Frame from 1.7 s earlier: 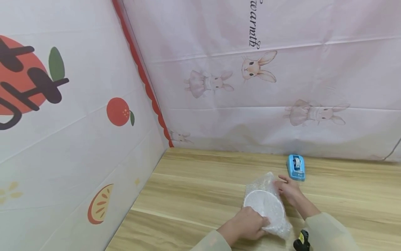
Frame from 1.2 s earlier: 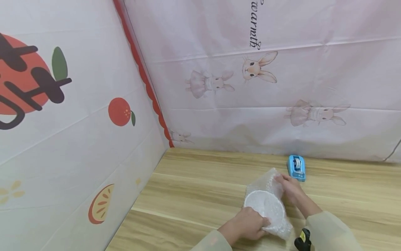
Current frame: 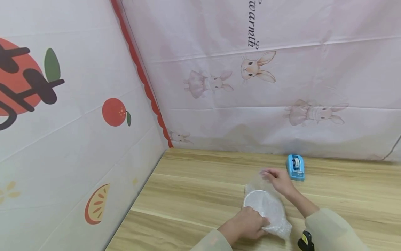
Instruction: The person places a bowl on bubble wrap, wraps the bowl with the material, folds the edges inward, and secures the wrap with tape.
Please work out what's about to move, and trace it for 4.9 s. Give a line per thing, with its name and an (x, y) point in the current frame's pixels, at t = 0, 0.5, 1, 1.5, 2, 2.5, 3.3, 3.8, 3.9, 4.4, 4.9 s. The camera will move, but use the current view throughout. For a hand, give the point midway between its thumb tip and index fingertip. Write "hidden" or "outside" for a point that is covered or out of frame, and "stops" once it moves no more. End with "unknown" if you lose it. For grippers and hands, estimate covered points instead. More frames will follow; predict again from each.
right hand: (260, 172) (258, 178) (259, 191) (258, 208) (255, 211) (257, 212) (260, 211) (260, 210) (260, 211) (263, 207) (299, 181)

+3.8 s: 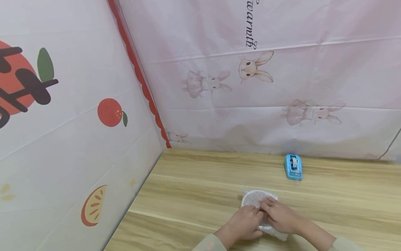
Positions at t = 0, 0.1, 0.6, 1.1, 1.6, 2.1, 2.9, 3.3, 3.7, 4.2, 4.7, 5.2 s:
piece of clear tape: hidden hidden hidden hidden hidden (299, 175) (297, 179) (296, 179) (293, 183) (281, 180) (266, 192) (260, 206)
right hand: (259, 210) (258, 211) (261, 207) (297, 181) (302, 177) (297, 177) (296, 179) (294, 181) (291, 183) (277, 182) (263, 194) (260, 208)

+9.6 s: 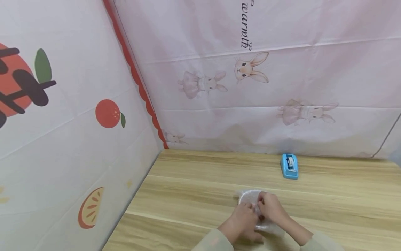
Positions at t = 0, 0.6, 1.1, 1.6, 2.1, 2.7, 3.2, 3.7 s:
left hand: (259, 229) (260, 224) (263, 226) (260, 223) (263, 225) (263, 224) (263, 221) unknown
right hand: (256, 204) (255, 201) (256, 201) (256, 201) (256, 201) (264, 195) (288, 193) unknown

